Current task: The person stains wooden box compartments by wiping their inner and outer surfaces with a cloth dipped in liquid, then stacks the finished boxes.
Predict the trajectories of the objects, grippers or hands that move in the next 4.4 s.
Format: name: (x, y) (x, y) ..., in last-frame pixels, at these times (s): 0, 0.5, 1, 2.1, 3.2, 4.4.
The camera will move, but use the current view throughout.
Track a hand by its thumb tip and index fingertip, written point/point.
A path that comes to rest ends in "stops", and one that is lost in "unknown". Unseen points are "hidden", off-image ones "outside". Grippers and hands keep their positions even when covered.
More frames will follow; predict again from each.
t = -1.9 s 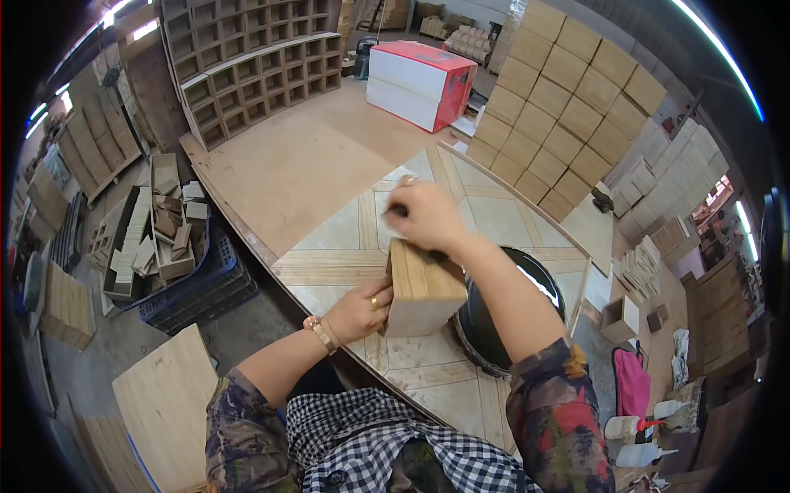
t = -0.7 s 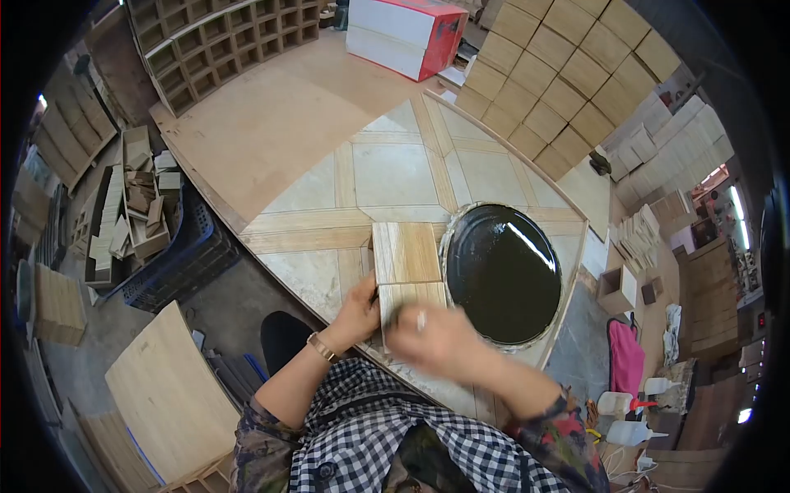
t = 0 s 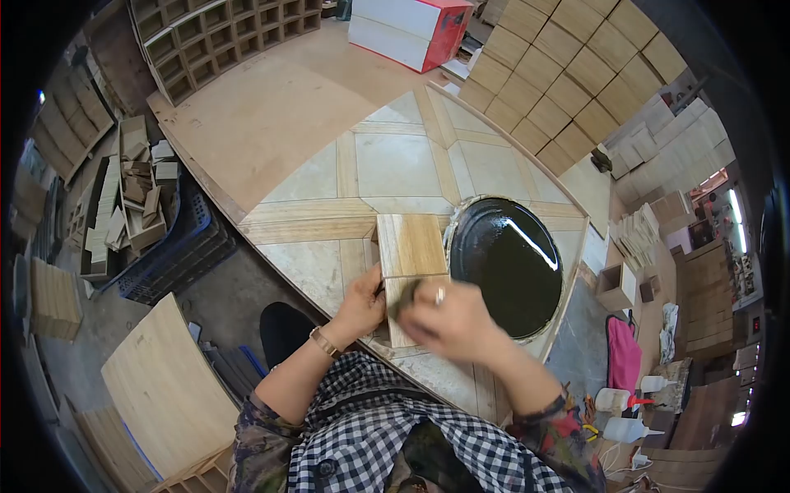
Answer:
dark staining cloth: (406, 299) (384, 344) (391, 307) (336, 313) (408, 232) (383, 221)
small open wooden box: (415, 308) (420, 306) (417, 298) (346, 301) (351, 301) (356, 302)
small open wooden box: (411, 245) (411, 245) (410, 244) (395, 252) stops
left hand: (385, 291)/(398, 261) (388, 289)/(395, 261) (385, 292)/(393, 264) (347, 284)/(363, 267) (337, 286)/(356, 268) (352, 280)/(364, 260)
right hand: (407, 322)/(416, 319) (394, 358)/(399, 350) (391, 332)/(394, 322) (332, 329)/(336, 325) (401, 231)/(408, 233) (376, 220)/(381, 218)

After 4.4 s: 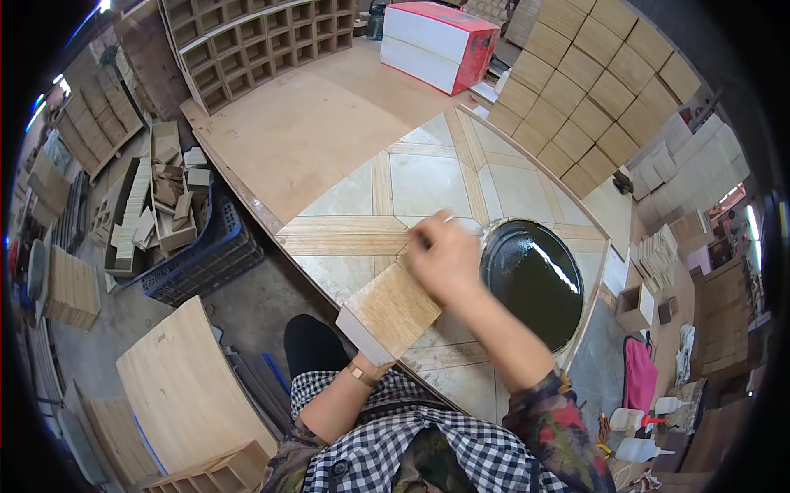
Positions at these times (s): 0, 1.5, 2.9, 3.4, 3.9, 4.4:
dark staining cloth: (420, 239) (497, 276) (419, 221) (373, 249) (530, 342) (492, 351)
small open wooden box: (388, 316) (383, 278) (428, 282) (419, 294) (388, 284) (286, 334)
small open wooden box: (423, 269) hidden (419, 325) (419, 324) (445, 273) (356, 311)
left hand: (386, 294)/(398, 276) (355, 261)/(384, 253) (403, 273)/(416, 268) (393, 262)/(405, 256) (376, 264)/(397, 245) (318, 291)/(351, 271)
right hand: (413, 238)/(418, 237) (509, 253)/(504, 254) (414, 221)/(424, 218) (372, 250)/(379, 241) (523, 340)/(531, 340) (485, 350)/(494, 347)

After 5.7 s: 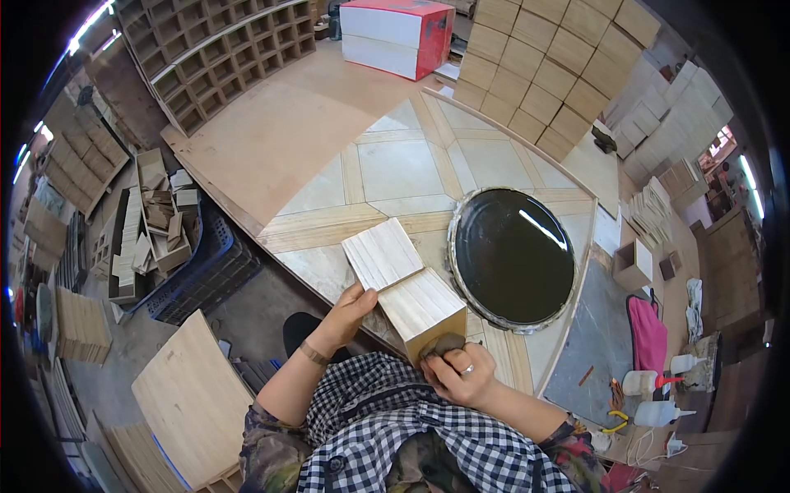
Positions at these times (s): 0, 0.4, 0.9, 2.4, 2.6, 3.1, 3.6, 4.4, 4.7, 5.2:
dark staining cloth: (441, 349) (452, 366) (452, 361) (418, 328) (397, 251) (397, 313) (388, 319) (448, 337) (463, 299) (477, 296)
small open wooden box: (423, 312) (430, 318) (432, 300) (423, 310) (427, 317) (422, 306) (422, 301) (427, 315) (427, 314) (407, 318)
small open wooden box: (383, 255) (394, 265) (395, 252) (403, 258) (392, 259) (405, 258) (403, 257) (404, 257) (405, 256) (397, 240)
left hand: (379, 297)/(384, 272) (404, 309)/(404, 291) (408, 289)/(404, 263) (410, 303)/(407, 279) (406, 303)/(405, 278) (409, 303)/(403, 284) (406, 306)/(406, 279) (413, 300)/(407, 275) (404, 298)/(392, 276) (404, 287)/(411, 279)
right hand: (430, 363)/(432, 360) (442, 364)/(446, 359) (440, 359)/(440, 354) (418, 343)/(422, 340) (395, 254)/(403, 249) (407, 336)/(412, 328) (391, 342)/(395, 338) (444, 352)/(446, 345) (452, 290)/(459, 287) (477, 279)/(481, 278)

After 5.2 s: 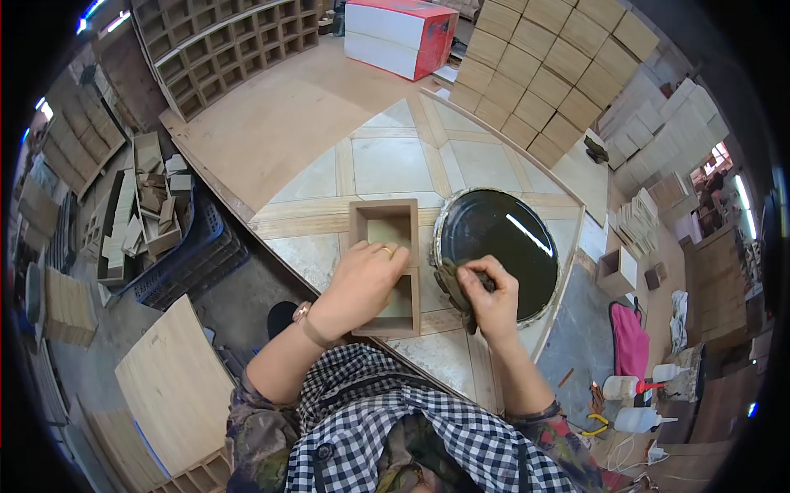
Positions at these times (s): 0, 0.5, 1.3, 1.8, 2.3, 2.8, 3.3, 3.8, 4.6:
dark staining cloth: (459, 288) (412, 269) (356, 279) (356, 263) (438, 287) (391, 215) (416, 208) (238, 295) (258, 341)
small open wooden box: (390, 306) (390, 302) (384, 308) (382, 307) (384, 299) (396, 308) (355, 318) outside outside
small open wooden box: (384, 229) (395, 235) (391, 236) (391, 234) (388, 239) (387, 237) (299, 262) hidden hidden
left hand: (388, 275)/(396, 268) (387, 278)/(382, 261) (392, 338)/(354, 265) (395, 337)/(358, 270) (388, 336)/(352, 264) (391, 279)/(403, 269) (338, 293)/(333, 287) unknown
right hand: (460, 272)/(464, 271) (402, 271)/(412, 270) (354, 290)/(359, 283) (346, 268)/(353, 264) (426, 287)/(433, 281) (385, 217)/(394, 212) (408, 186)/(411, 188) (215, 301)/(223, 295) (245, 351)/(243, 343)

